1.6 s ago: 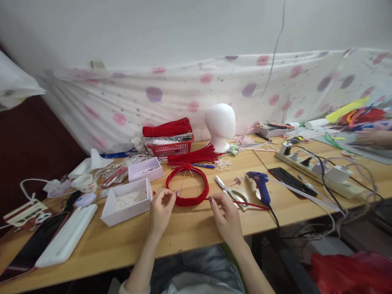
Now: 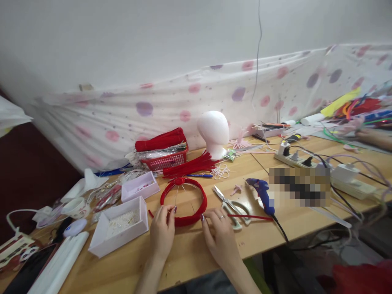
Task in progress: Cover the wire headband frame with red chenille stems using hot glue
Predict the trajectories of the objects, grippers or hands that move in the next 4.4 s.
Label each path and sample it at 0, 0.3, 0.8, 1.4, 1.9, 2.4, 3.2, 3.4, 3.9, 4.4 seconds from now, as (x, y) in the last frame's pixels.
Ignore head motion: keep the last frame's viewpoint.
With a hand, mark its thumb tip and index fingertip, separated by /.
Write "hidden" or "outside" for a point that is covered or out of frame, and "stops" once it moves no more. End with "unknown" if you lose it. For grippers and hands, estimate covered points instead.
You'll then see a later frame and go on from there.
red chenille-wrapped wire headband frame: (183, 202) (184, 201) (184, 200) (180, 198) (177, 195) (188, 188) (189, 184) (188, 186) stops
blue hot glue gun: (261, 191) (261, 191) (261, 191) (261, 191) (261, 191) (261, 191) (261, 191) (261, 188) (245, 216) (215, 213)
left hand: (173, 208)/(176, 210) (173, 209)/(176, 210) (173, 209)/(176, 210) (167, 198)/(171, 200) (164, 192)/(169, 195) (182, 205)/(173, 204) (189, 199)/(192, 201) (191, 199)/(192, 203) (193, 199)/(195, 204) (193, 200)/(196, 204)
right hand: (207, 217)/(202, 220) (212, 215)/(205, 217) (214, 216)/(204, 208) (208, 201)/(203, 195) (188, 200)/(186, 195) (195, 192)/(201, 181) (251, 199)/(273, 203) (246, 188)/(256, 193) (229, 212)/(233, 217) (201, 212)/(212, 217)

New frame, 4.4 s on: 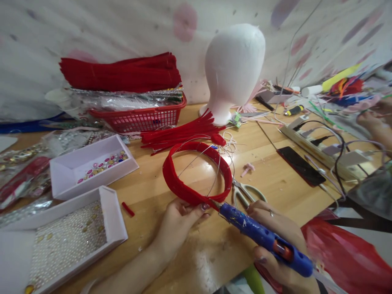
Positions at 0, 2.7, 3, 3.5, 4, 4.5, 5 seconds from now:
blue hot glue gun: (266, 239) (295, 175) stops
left hand: (210, 203)/(205, 198) (209, 204)/(205, 204) (211, 204)/(205, 202) (209, 204)/(206, 199) (206, 205)/(204, 200) (204, 203)/(207, 197) (202, 204)/(207, 200)
right hand: (257, 256)/(249, 237) (281, 192)/(293, 204) (235, 225)/(237, 215) (227, 204)/(230, 217) (230, 198)/(227, 195) (219, 195)/(215, 197) (225, 200)/(224, 206)

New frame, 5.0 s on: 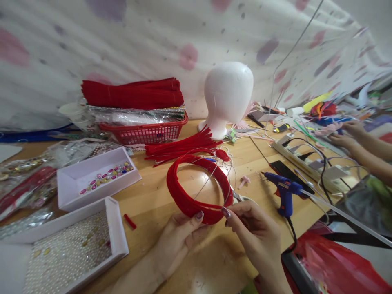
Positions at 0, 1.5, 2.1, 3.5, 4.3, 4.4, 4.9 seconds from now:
red chenille-wrapped wire headband frame: (200, 189) (202, 189) (206, 196) (215, 213) stops
left hand: (205, 214)/(209, 211) (213, 221)/(208, 204) (213, 209)/(212, 211) (243, 260)/(249, 254) (239, 260)/(247, 254) (237, 260)/(248, 253) (240, 264)/(256, 267)
right hand: (225, 211)/(225, 217) (231, 211)/(218, 210) (241, 220)/(251, 199) (256, 237)/(249, 241) (251, 236)/(247, 243) (252, 236)/(247, 243) (258, 231)/(252, 239)

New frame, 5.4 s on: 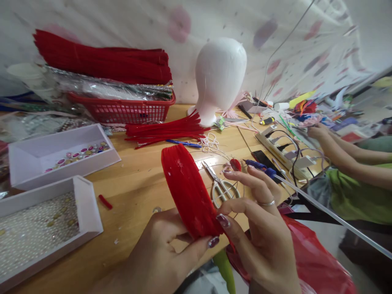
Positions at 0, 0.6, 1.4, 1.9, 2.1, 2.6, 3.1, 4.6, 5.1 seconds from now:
red chenille-wrapped wire headband frame: (192, 193) (191, 193) (192, 193) (191, 194) (192, 192) (190, 192) (191, 189) (181, 174) (179, 175)
left hand: (212, 234)/(224, 230) (211, 235)/(222, 235) (214, 234)/(224, 238) (213, 236)/(223, 242) (211, 233)/(219, 235) (210, 225)/(215, 221) (216, 219)/(206, 219) (181, 181)/(178, 188) (190, 187)/(188, 191)
right hand: (224, 211)/(219, 216) (222, 211)/(219, 218) (222, 212)/(218, 219) (220, 213)/(216, 219) (220, 210)/(217, 218) (237, 202)/(226, 199) (270, 220)/(262, 249) (215, 184)/(208, 191) (210, 182)/(201, 185)

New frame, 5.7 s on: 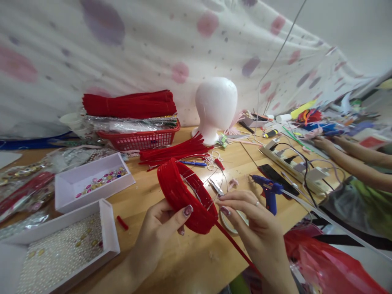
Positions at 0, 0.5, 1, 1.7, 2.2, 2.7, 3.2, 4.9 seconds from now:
red chenille-wrapped wire headband frame: (187, 195) (188, 196) (185, 191) (178, 184) (177, 185) (177, 187) (181, 194) (181, 194)
left hand: (195, 206)/(192, 211) (196, 207)/(193, 212) (186, 195)/(182, 200) (170, 182)/(166, 186) (167, 180)/(166, 181) (148, 203)/(156, 196) (233, 215)/(227, 244) (270, 182)/(273, 164)
right hand: (224, 207)/(218, 209) (245, 200)/(238, 207) (245, 187)/(241, 194) (252, 186)/(254, 179) (239, 194)/(249, 174) (249, 188)/(246, 209) (242, 205)/(228, 252) (250, 235)/(237, 193)

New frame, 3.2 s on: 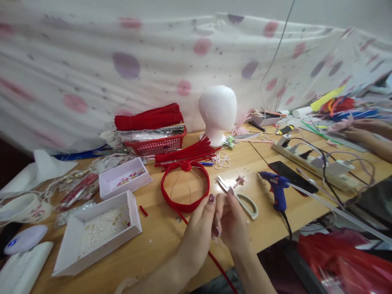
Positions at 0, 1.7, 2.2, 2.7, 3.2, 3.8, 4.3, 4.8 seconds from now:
blue hot glue gun: (276, 185) (276, 185) (276, 185) (276, 185) (276, 185) (276, 185) (275, 182) (258, 198)
left hand: (220, 194)/(221, 221) (252, 168)/(257, 154) (171, 157)/(172, 140) (173, 223)/(167, 217) (174, 199)/(179, 199) (186, 202)/(185, 205) (182, 201)/(179, 204) (180, 200)/(179, 205)
right hand: (230, 187)/(221, 226) (234, 209)/(226, 179) (238, 200)/(236, 187) (194, 204)/(189, 203) (191, 195)/(189, 203) (238, 201)/(241, 211) (261, 181)/(269, 189) unknown

